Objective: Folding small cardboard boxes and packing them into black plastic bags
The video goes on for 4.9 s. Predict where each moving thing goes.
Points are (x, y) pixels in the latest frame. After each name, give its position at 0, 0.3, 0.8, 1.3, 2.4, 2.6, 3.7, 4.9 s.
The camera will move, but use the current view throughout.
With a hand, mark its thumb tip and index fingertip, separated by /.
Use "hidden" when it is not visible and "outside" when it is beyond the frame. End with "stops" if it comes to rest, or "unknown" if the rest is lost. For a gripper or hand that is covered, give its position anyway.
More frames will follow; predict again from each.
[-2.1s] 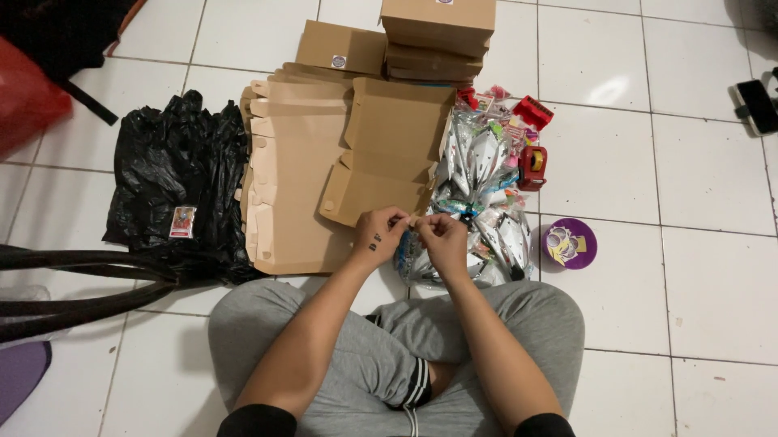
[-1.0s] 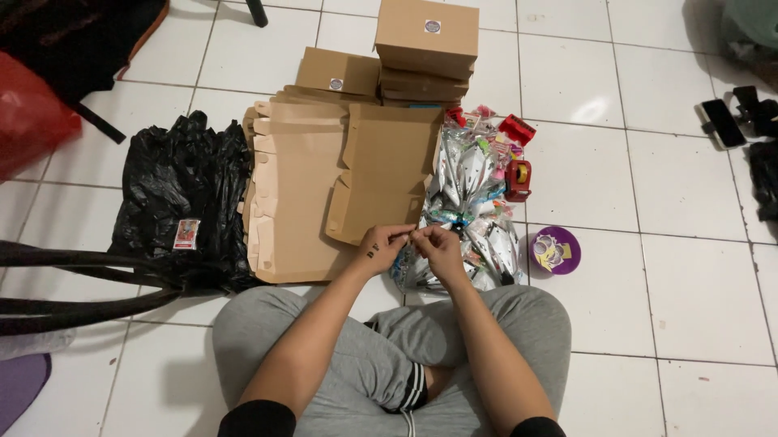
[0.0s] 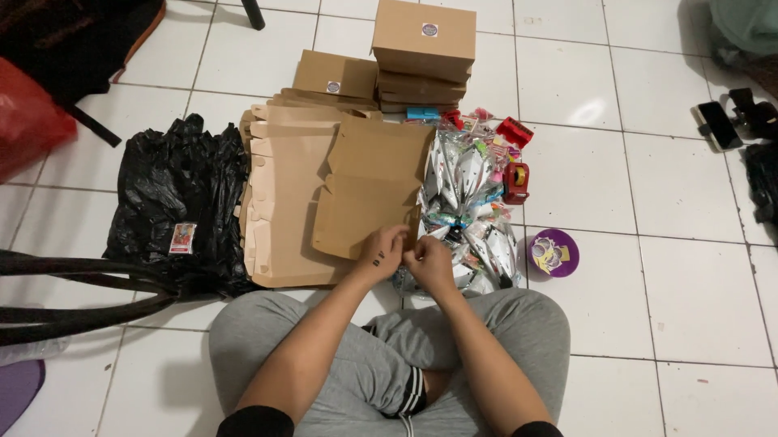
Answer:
small brown cardboard box: (371, 186) (362, 204) (371, 215) (366, 214) (359, 211) (354, 217) stops
left hand: (397, 235)/(406, 229) (395, 229)/(394, 222) (406, 244)/(408, 239) (391, 237)/(388, 251) (398, 221)/(395, 224) (392, 224)/(394, 226) (394, 227)/(397, 226) (403, 227)/(396, 247)
right hand: (412, 254)/(418, 259) (387, 268)/(393, 271) (420, 240)/(408, 221) (423, 234)/(425, 223) (400, 251)/(400, 228) (399, 257)/(392, 236) (408, 240)/(407, 237) (414, 234)/(414, 235)

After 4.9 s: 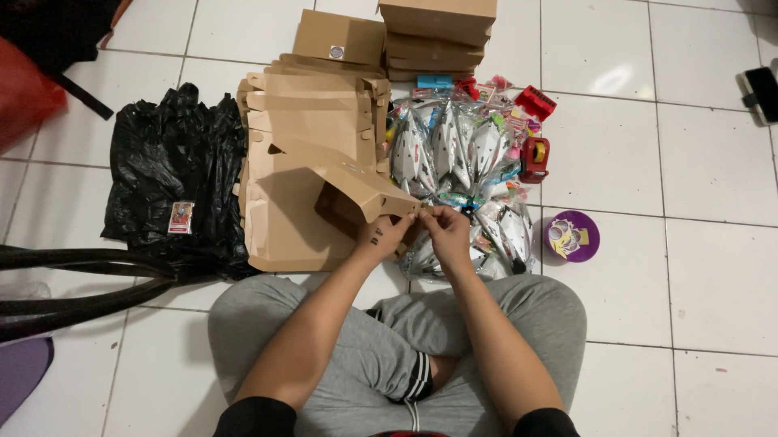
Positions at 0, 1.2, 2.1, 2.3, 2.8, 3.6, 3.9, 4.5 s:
small brown cardboard box: (355, 200) (358, 202) (359, 208) (375, 212) (411, 177) (426, 168) (427, 164) (450, 172)
left hand: (408, 206)/(401, 228) (412, 224)/(411, 215) (408, 227)/(409, 225) (400, 206)/(396, 210) (349, 173)/(348, 175) (378, 197)/(377, 192) (374, 182)/(380, 193) (382, 180)/(385, 187)
right hand: (420, 214)/(421, 215) (423, 217)/(421, 218) (419, 222)/(427, 217) (437, 212)/(441, 211) (464, 208)/(467, 207) (409, 193)/(414, 187) (399, 174)/(395, 172) (397, 196)/(395, 191)

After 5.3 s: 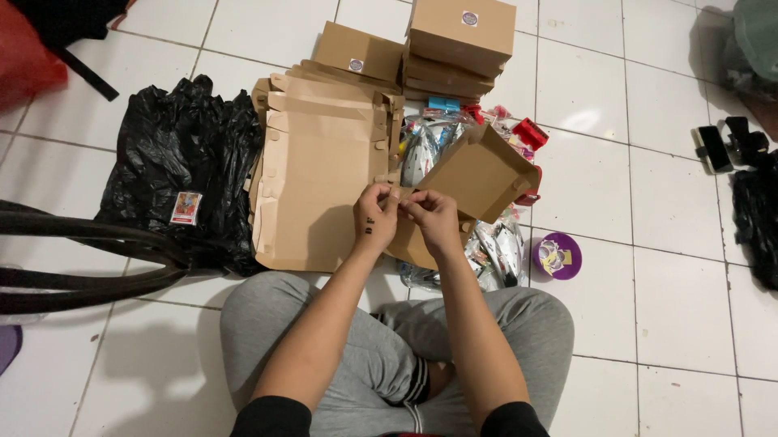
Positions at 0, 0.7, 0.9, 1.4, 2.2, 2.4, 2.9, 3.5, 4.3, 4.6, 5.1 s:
small brown cardboard box: (462, 193) (460, 195) (460, 193) (459, 191) (457, 195) (451, 196) (451, 199) (441, 206) (449, 210) stops
left hand: (394, 193)/(393, 197) (400, 195)/(396, 198) (396, 194)/(398, 198) (397, 198)/(399, 200) (394, 205)/(403, 172) (393, 205)/(401, 173) (392, 202)/(390, 211) (383, 183)/(385, 182) (398, 185)/(397, 185) stops
right hand: (401, 205)/(405, 202) (407, 201)/(410, 200) (409, 198)/(412, 195) (410, 200)/(413, 195) (403, 203)/(405, 194) (404, 206)/(402, 195) (398, 213)/(393, 205) (402, 218)/(401, 208) (409, 190)/(410, 187) stops

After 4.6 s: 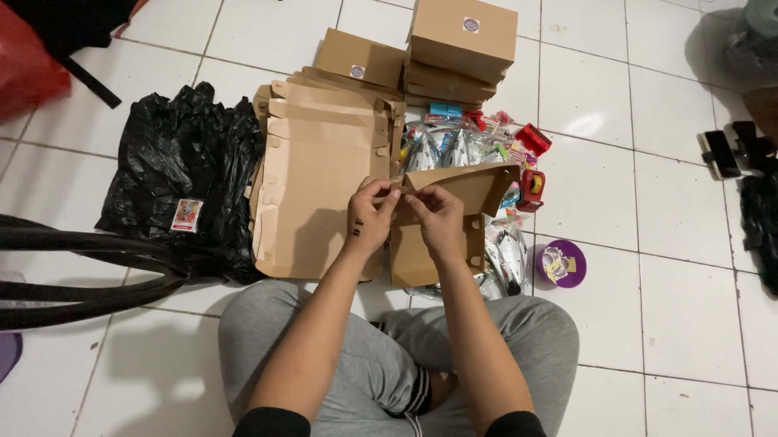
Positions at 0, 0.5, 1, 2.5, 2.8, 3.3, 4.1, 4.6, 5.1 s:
small brown cardboard box: (446, 218) (445, 219) (448, 218) (411, 228) (419, 232) (405, 221) stops
left hand: (397, 192)/(399, 192) (394, 189)/(397, 192) (397, 193)/(404, 192) (355, 190)/(357, 176) (357, 192)/(361, 179) (439, 222)/(427, 212) (430, 220)/(435, 223) (436, 227)/(439, 232) (438, 229)/(438, 232)
right hand: (407, 198)/(412, 195) (408, 199)/(408, 199) (410, 199)/(412, 197) (427, 216)/(428, 206) (459, 222)/(483, 208) (441, 237)/(449, 221) (450, 226)/(449, 223) stops

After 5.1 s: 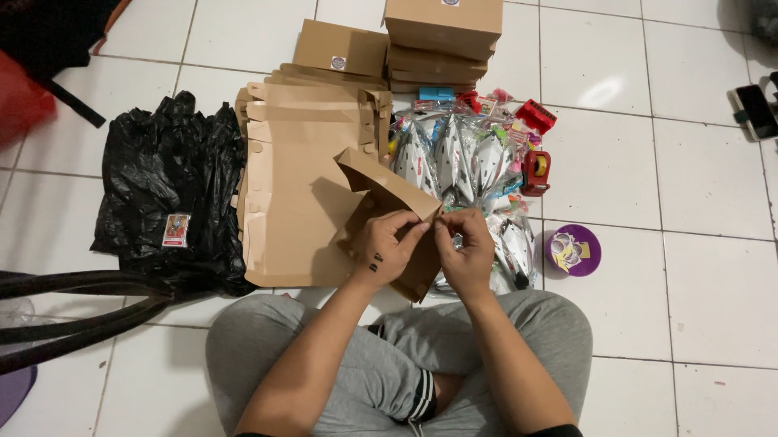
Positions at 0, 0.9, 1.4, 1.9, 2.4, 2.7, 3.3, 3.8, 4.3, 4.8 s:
small brown cardboard box: (391, 221) (389, 224) (388, 223) (388, 228) (433, 240) (424, 250) (351, 221) (339, 215) stops
black plastic bag: (174, 193) (174, 193) (174, 193) (174, 193) (174, 193) (174, 193) (174, 193) (174, 193) (163, 176) (156, 169)
left hand: (425, 225)/(425, 229) (424, 229)/(430, 224) (414, 232)/(424, 230) (412, 233)/(429, 229) (366, 203)/(364, 196) (289, 204)/(277, 184) (204, 200)/(170, 202) (186, 217)/(165, 228) (213, 206)/(203, 206) (192, 208)/(199, 219)
right hand: (439, 221)/(438, 220) (434, 228)/(435, 229) (433, 231)/(426, 210) (428, 230)/(422, 216) (502, 205)/(502, 188) (496, 204)/(490, 204) (414, 197)/(417, 175) (235, 202)/(225, 176) (203, 199)/(197, 195) (209, 194)/(192, 190)

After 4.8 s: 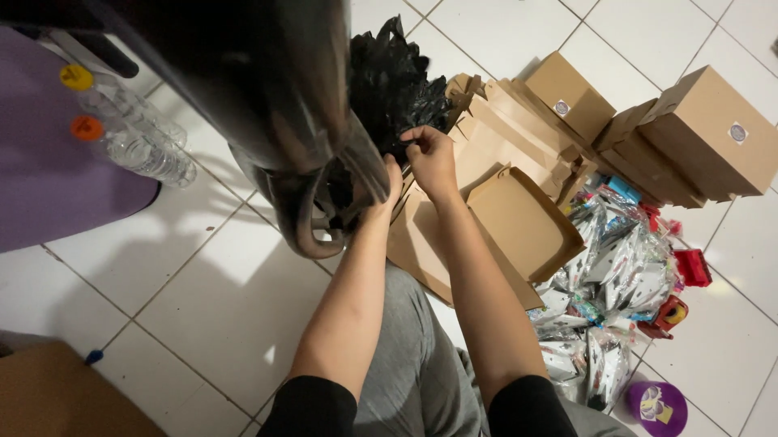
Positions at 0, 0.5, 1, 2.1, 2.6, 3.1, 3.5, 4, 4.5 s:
black plastic bag: (391, 103) (434, 127) (567, 203) (614, 263) (599, 265) (578, 270) (597, 278) (565, 315) (570, 350)
left hand: (388, 152)/(376, 161) (390, 148)/(366, 159) (485, 193)/(459, 165) (553, 270)/(540, 246) (544, 257)/(542, 255) (521, 252)/(525, 245) (525, 232)/(520, 238) (551, 242)/(534, 244) (564, 269)/(550, 271)
right hand: (414, 152)/(404, 139) (497, 157)/(491, 137) (613, 273)/(631, 256) (593, 341)/(608, 310) (604, 323)/(618, 311) (576, 327)/(575, 317) (651, 363)/(668, 351) (587, 355)/(591, 329) (647, 356)/(651, 346)

